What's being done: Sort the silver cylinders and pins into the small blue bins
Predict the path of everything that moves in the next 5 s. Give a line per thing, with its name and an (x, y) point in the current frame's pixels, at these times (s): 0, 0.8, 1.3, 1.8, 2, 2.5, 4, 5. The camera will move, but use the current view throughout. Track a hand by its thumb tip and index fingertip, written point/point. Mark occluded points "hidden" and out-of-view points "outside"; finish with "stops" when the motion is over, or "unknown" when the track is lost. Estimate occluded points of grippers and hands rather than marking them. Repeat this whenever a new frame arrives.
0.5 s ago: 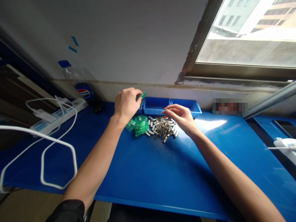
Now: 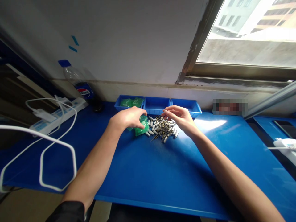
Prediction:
small green plastic bag: (131, 127) (143, 119) (156, 120) (139, 100) (138, 102) (134, 102) hidden hidden
small green plastic bag: hidden hidden hidden (143, 121) (143, 121) (144, 120) (151, 110) (133, 102)
left hand: (144, 128)/(146, 116) (136, 119)/(147, 114) (160, 113)/(161, 106) (136, 98)/(139, 95) (141, 105)/(142, 101) (140, 121)/(146, 116) (149, 107)/(152, 105) (141, 129)/(145, 120)
right hand: (164, 112)/(164, 113) (163, 114)/(161, 114) (162, 120)/(160, 120) (164, 114)/(162, 116) (164, 112)/(162, 116) (163, 115)/(161, 117) (162, 117)/(160, 117) (162, 117)/(160, 119)

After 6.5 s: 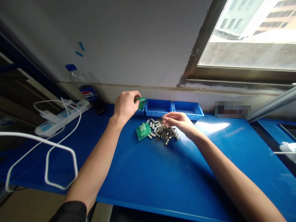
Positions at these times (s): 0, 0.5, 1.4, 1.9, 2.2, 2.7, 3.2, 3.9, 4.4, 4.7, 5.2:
small green plastic bag: (142, 102) (142, 107) (135, 103) (135, 103) (135, 103) (135, 103) hidden hidden hidden hidden hidden
small green plastic bag: (143, 131) (143, 131) (146, 128) (153, 116) (160, 114) (162, 114) (139, 104) (124, 105) (130, 105) stops
small green plastic bag: hidden hidden hidden hidden (157, 119) (156, 131) (156, 131) (156, 131) (156, 131) (157, 130) (161, 125)
left hand: (140, 101)/(142, 99) (145, 108)/(147, 105) (146, 135)/(153, 126) (153, 117)/(160, 113) (162, 113)/(163, 111) (166, 113)/(166, 107) (137, 100)/(139, 99) (120, 101)/(125, 99) (151, 133)/(154, 125) (152, 134)/(157, 128) (156, 128)/(159, 125)
right hand: (164, 118)/(162, 120) (163, 119)/(162, 121) (163, 120)/(162, 122) (164, 119)/(163, 121) (165, 119)/(169, 122) (166, 117)/(167, 120) (147, 103)/(148, 102) (131, 108)/(125, 104) (158, 105)/(156, 105) (171, 102)/(168, 103) (168, 108)/(166, 109)

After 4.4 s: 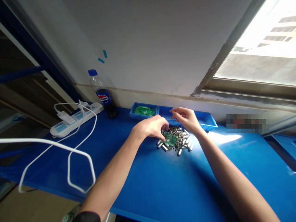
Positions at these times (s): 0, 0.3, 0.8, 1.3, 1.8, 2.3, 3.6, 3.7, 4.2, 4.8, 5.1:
small green plastic bag: (170, 139) (170, 138) (174, 133) (172, 121) (148, 110) (150, 112) (147, 110) stops
silver cylinder: hidden hidden hidden hidden hidden hidden (180, 129) (183, 130) (184, 129) (180, 116) (180, 116)
left hand: (165, 141)/(167, 132) (164, 142)/(170, 136) (169, 136)/(172, 133) (169, 118)/(171, 115) (143, 106)/(143, 105) (149, 111)/(150, 113) (179, 129)/(183, 123) (183, 130)/(186, 123) (185, 133)/(186, 125) (161, 129)/(167, 127) (159, 128)/(167, 127)
right hand: (172, 113)/(169, 113) (186, 112)/(183, 112) (183, 117)/(180, 117) (178, 121)/(175, 119) (161, 108)/(157, 107) (160, 114)/(156, 113) (187, 130)/(185, 128) (184, 133)/(183, 130) (186, 131)/(186, 129) (188, 127)/(187, 121) (189, 127)/(188, 125)

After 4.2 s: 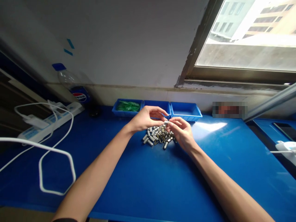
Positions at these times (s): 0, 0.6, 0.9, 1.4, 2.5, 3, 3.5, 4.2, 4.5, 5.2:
silver cylinder: (166, 122) (162, 109) stops
silver cylinder: hidden hidden hidden (165, 121) (158, 106) hidden hidden hidden hidden hidden
silver cylinder: hidden hidden hidden hidden hidden (162, 119) (166, 122) (155, 107) stops
left hand: (166, 126)/(168, 117) (146, 124)/(153, 122) (144, 124)/(153, 122) (166, 123)/(166, 114) (145, 123)/(149, 125) (160, 120)/(163, 116) (167, 124)/(169, 120) (148, 127)/(154, 126) (149, 123)/(156, 123) (149, 122)/(153, 123)
right hand: (169, 124)/(169, 121) (171, 119)/(171, 114) (173, 120)/(172, 118) (167, 126)/(170, 121) (173, 122)/(174, 114) (170, 124)/(170, 118) (168, 124)/(167, 122) (170, 124)/(169, 114) stops

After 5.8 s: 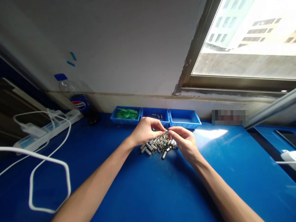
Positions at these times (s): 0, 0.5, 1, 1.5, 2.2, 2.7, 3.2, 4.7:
thin metal pin: (166, 131) (181, 117) hidden hidden hidden hidden hidden hidden
left hand: (166, 132)/(166, 132) (153, 134)/(157, 134) (149, 133)/(151, 135) (159, 131)/(159, 132) (159, 133)/(160, 135) (144, 136)/(146, 134) (160, 131)/(161, 129) (148, 132)/(154, 134)
right hand: (170, 133)/(169, 131) (179, 126)/(179, 120) (179, 126)/(177, 122) (167, 135)/(165, 131) (167, 135)/(165, 134) (173, 130)/(175, 119) (170, 133)/(170, 126) (170, 132)/(168, 131)

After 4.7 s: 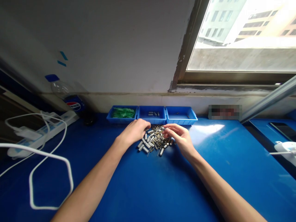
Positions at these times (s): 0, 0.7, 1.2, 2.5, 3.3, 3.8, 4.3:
silver cylinder: hidden (159, 124) (149, 115) stops
left hand: (145, 130)/(151, 132) (159, 125)/(161, 123) (149, 116)/(151, 115) (157, 128)/(164, 124) (147, 130)/(151, 131) (147, 129)/(151, 129) (153, 127)/(157, 127)
right hand: (166, 129)/(164, 128) (162, 133)/(160, 129) (163, 132)/(162, 131) (165, 130)/(164, 126) (174, 124)/(175, 116) (171, 125)/(169, 121) (165, 130)/(164, 124)

